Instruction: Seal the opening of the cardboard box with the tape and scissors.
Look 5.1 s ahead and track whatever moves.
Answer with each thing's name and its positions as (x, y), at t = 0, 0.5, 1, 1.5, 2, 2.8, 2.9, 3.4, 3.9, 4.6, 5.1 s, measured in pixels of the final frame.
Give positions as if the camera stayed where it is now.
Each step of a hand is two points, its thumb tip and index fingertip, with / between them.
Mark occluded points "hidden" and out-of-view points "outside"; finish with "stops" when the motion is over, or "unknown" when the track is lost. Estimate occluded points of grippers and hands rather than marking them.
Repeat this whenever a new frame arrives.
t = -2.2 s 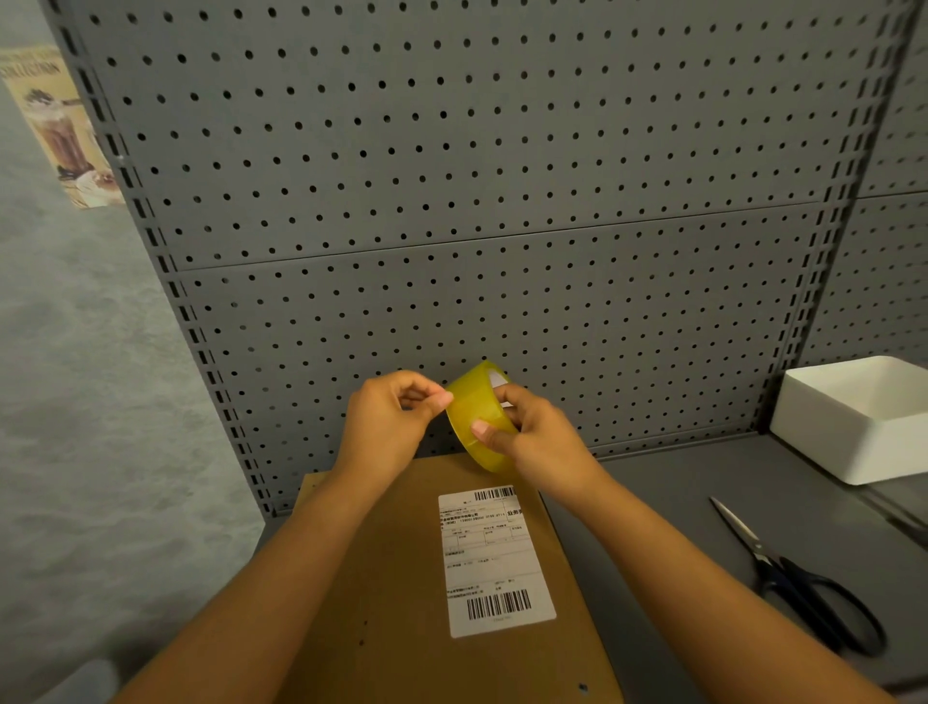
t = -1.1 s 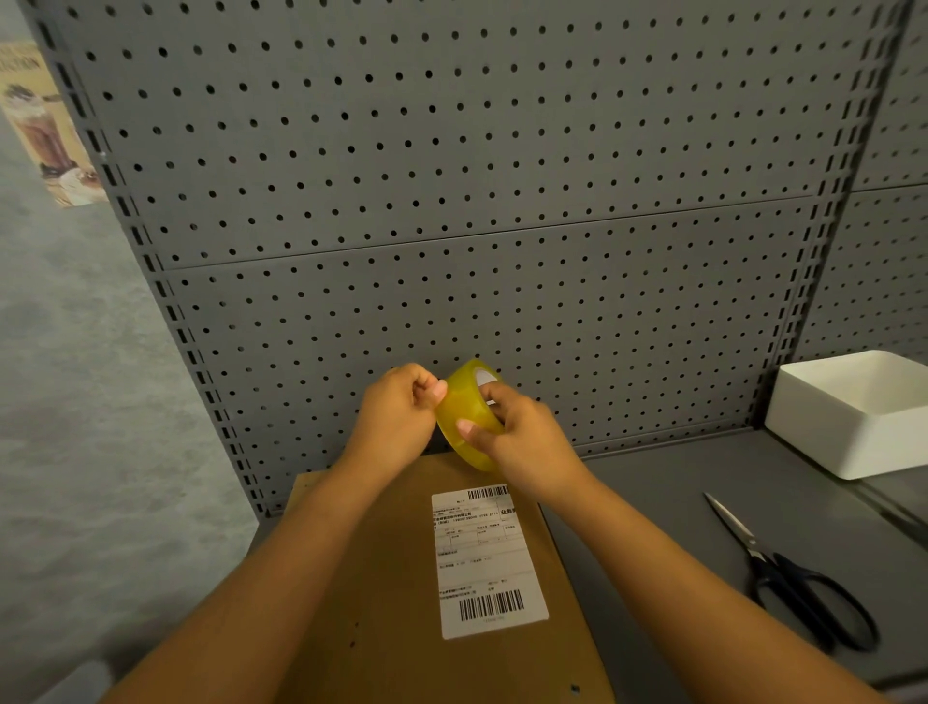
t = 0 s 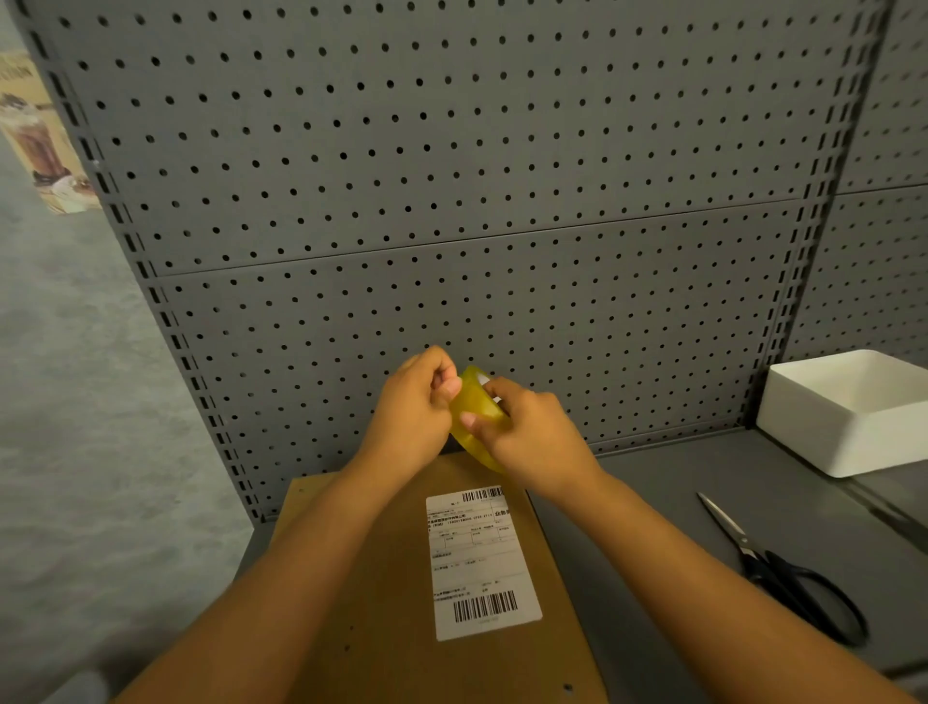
yellow tape roll: (477, 418) (523, 416) (548, 422) (566, 450) (568, 474) (571, 469) stops
left hand: (448, 377)/(452, 387) (481, 362)/(485, 375) (495, 372)/(500, 381) (477, 398)/(475, 408) (478, 438)/(474, 453) (482, 442)/(478, 456) (482, 443)/(478, 455) (477, 443)/(469, 433) (490, 450)/(484, 432) (511, 477)/(522, 444) (510, 485)/(518, 441)
right hand: (462, 411)/(473, 386) (497, 390)/(519, 401) (524, 401)/(553, 414) (528, 405)/(566, 429) (520, 439)/(558, 452) (526, 439)/(559, 448) (525, 440)/(559, 449) (522, 446)/(556, 450) (522, 443)/(555, 450) (525, 443)/(563, 447) (547, 409)/(578, 445)

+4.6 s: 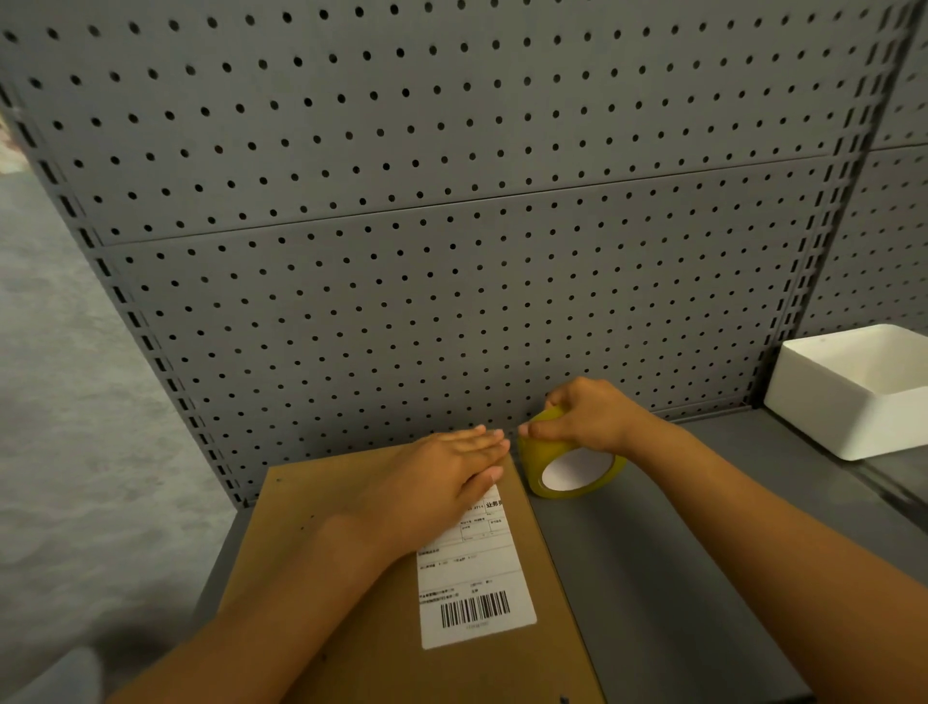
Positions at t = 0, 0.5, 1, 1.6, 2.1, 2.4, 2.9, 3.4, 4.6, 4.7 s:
yellow tape roll: (571, 454) (566, 452) (586, 441) (597, 452) stops
black-handled scissors: hidden hidden hidden hidden hidden hidden (785, 559) (728, 568) (559, 541) (555, 534)
left hand: (503, 465)/(515, 428) (502, 473)/(511, 425) (492, 468)/(509, 425) (487, 473)/(504, 428) (535, 414)/(503, 435) (543, 437)/(576, 413) (548, 445)/(578, 416) (542, 435)/(574, 415) (540, 427)/(573, 416) (540, 427)/(572, 415)
right hand: (519, 426)/(560, 430) (543, 391)/(576, 428) (546, 397)/(594, 411) (557, 395)/(598, 420) (594, 403)/(595, 388) (595, 401)/(611, 390) (714, 502)/(716, 476) (711, 582)/(748, 570) (530, 506)/(542, 527) (527, 495)/(536, 524)

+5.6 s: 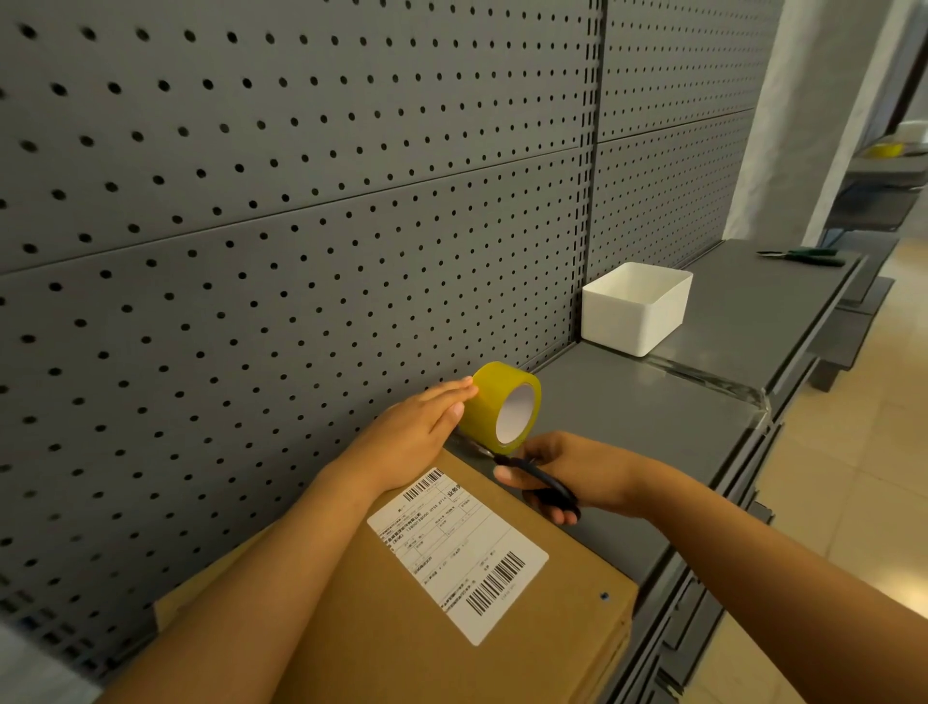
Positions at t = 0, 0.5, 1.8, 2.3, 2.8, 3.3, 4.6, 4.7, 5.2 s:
yellow tape roll: (502, 406) (502, 406) (505, 406) (509, 404) (521, 405) stops
black-handled scissors: (522, 473) (603, 467) (645, 465) stops
left hand: (462, 405)/(479, 384) (463, 406)/(480, 382) (450, 387)/(431, 411) (440, 430)/(424, 446) (437, 443)/(430, 433) (437, 450)/(430, 438) (443, 452)/(426, 427) (442, 457)/(433, 434) (440, 461)/(429, 452)
right hand: (491, 470)/(504, 488) (607, 483)/(604, 458) (489, 378)/(488, 362) (520, 420)/(500, 393) (469, 407)/(452, 388) (434, 448)/(418, 419) (438, 452)/(420, 427) (438, 465)/(408, 436) (431, 467)/(396, 435)

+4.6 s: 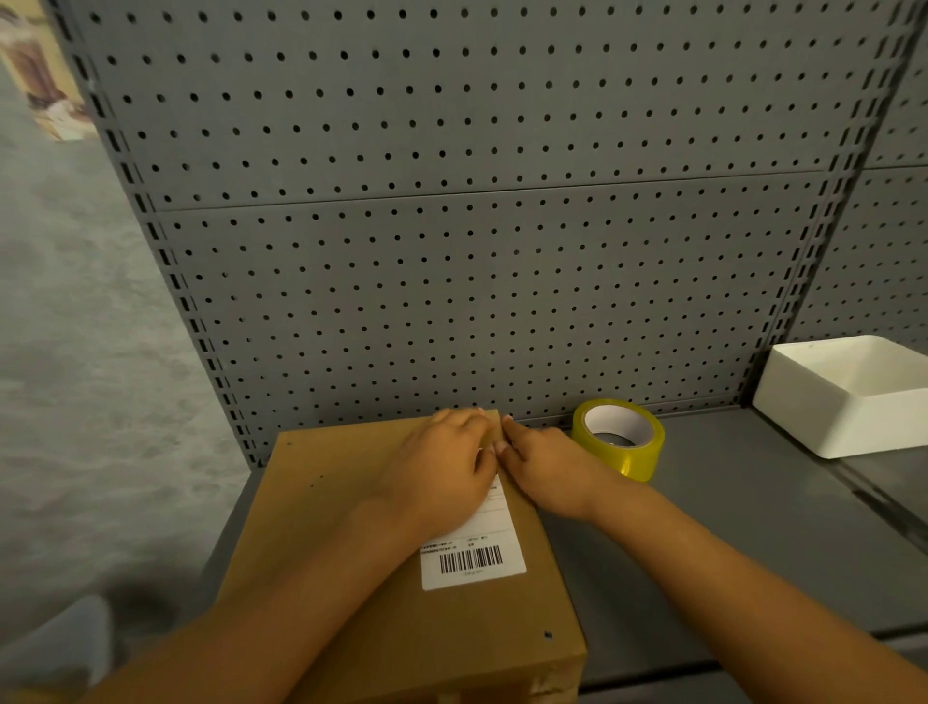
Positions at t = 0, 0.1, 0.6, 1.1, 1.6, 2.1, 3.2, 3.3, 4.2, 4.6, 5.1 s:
left hand: (495, 437)/(497, 411) (491, 440)/(498, 419) (486, 442)/(484, 431) (484, 442)/(494, 411) (488, 446)/(500, 401) (490, 449)/(504, 408) (487, 446)/(492, 423) (485, 447)/(490, 426) (490, 453)/(508, 401) stops
right hand: (495, 436)/(498, 411) (488, 446)/(481, 412) (482, 445)/(472, 406) (488, 453)/(492, 405) (486, 452)/(499, 409) (497, 467)/(490, 431) (500, 453)/(486, 410) (499, 448)/(483, 406) (488, 454)/(503, 403) (502, 469)/(506, 414) (477, 454)/(485, 418)

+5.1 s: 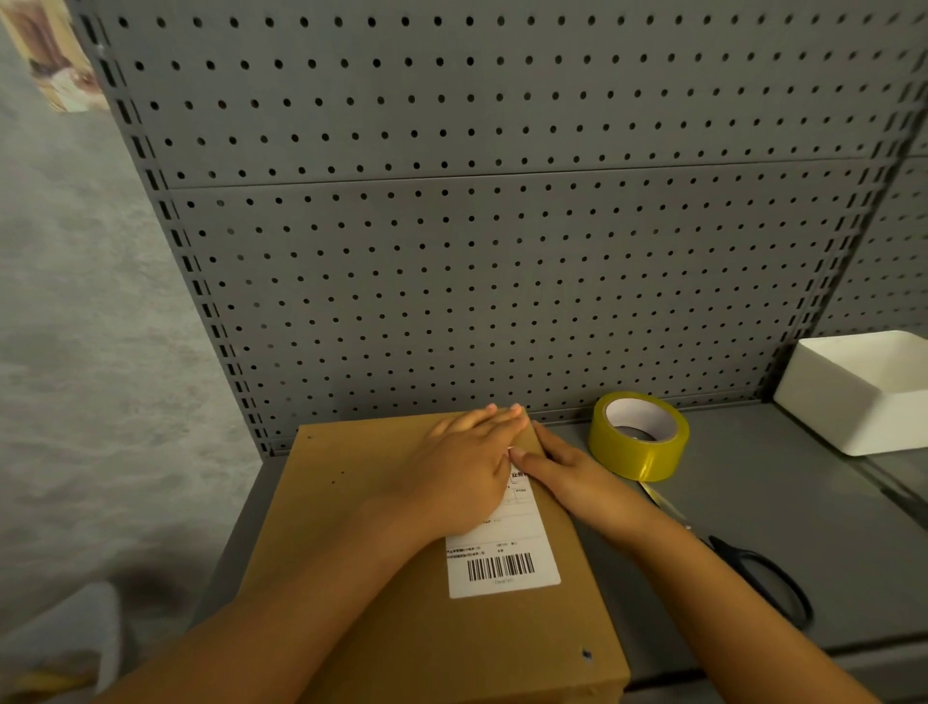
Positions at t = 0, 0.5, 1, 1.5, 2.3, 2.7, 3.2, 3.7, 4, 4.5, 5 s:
left hand: (512, 444)/(532, 398) (503, 435)/(511, 389) (461, 433)/(436, 416) (411, 427)/(364, 425) (500, 446)/(493, 404) (517, 423)/(526, 394) (505, 420)/(518, 392) stops
right hand: (501, 447)/(507, 410) (502, 469)/(524, 426) (514, 452)/(512, 421) (552, 458)/(583, 458) (514, 459)/(530, 422) (514, 445)/(521, 409) (507, 443)/(515, 412) (503, 440)/(502, 406) (508, 441)/(505, 410) (502, 439)/(505, 402) (504, 442)/(509, 417)

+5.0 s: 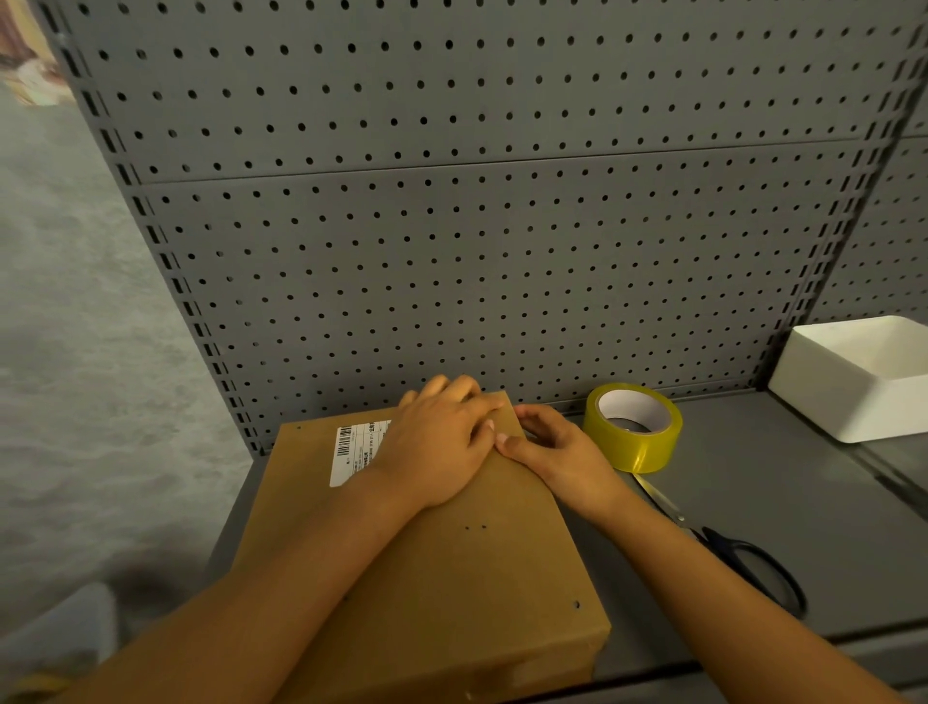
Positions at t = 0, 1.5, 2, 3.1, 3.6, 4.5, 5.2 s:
yellow tape roll: (632, 427) (631, 426) (573, 413) (524, 404) (528, 408) (553, 426) (571, 415)
left hand: (492, 412)/(504, 389) (489, 420)/(495, 386) (511, 359)/(518, 350) (480, 364)/(483, 373) (477, 362)/(485, 368) (505, 362)/(507, 367) (511, 355)/(504, 367)
right hand: (494, 436)/(499, 412) (640, 450)/(617, 411) (566, 427)/(561, 405) (510, 423)/(510, 390) (517, 414)/(521, 382) (535, 406)/(550, 410) (542, 396)/(564, 399)

